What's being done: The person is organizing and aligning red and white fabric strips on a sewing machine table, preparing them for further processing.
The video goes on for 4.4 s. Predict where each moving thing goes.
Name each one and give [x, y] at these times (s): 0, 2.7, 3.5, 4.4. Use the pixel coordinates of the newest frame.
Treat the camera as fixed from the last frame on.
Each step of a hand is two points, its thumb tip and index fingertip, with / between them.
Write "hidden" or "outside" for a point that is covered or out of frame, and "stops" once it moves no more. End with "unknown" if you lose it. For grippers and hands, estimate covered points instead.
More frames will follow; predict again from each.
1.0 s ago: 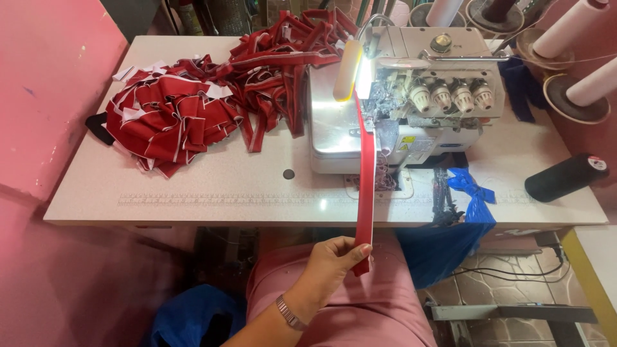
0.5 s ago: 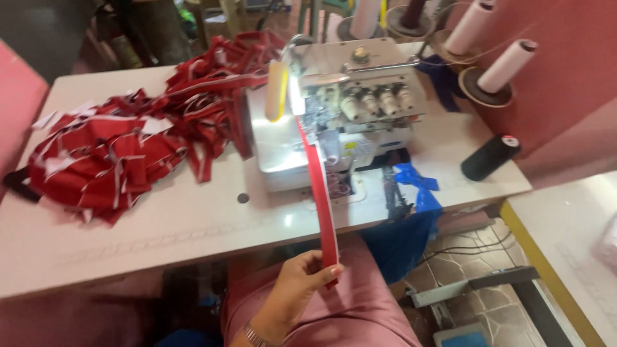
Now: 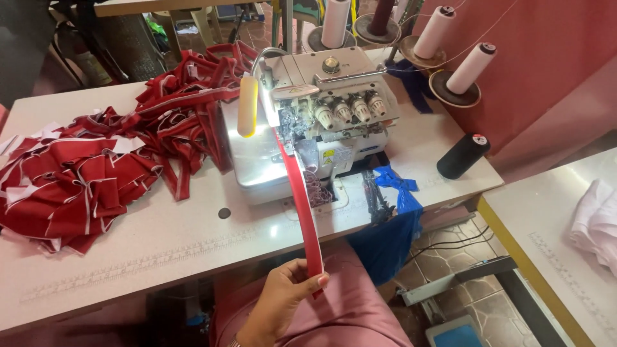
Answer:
red fabric strip with white edge: [304, 214] [300, 192] [304, 219] [304, 212]
left hand: [327, 277]/[323, 269] [321, 226]/[294, 203] [323, 277]/[346, 288] [301, 188]/[287, 182]

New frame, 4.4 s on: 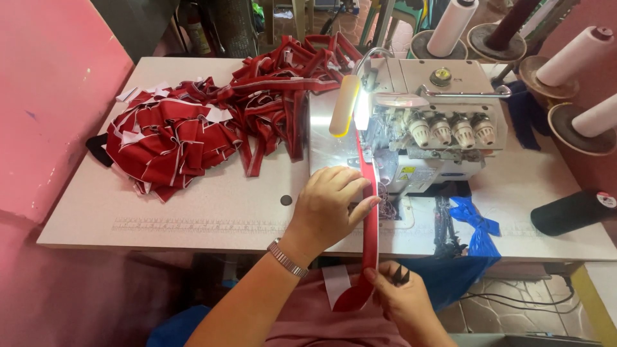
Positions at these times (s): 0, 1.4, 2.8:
red fabric strip with white edge: [370, 224] [373, 234] [370, 245]
black thread snips: [399, 277] [401, 313] hidden
left hand: [377, 199]/[364, 190] [377, 197]/[368, 184] [376, 295]/[376, 296]
right hand: [367, 268]/[368, 279] [368, 303]/[375, 317] [389, 290]/[382, 286]

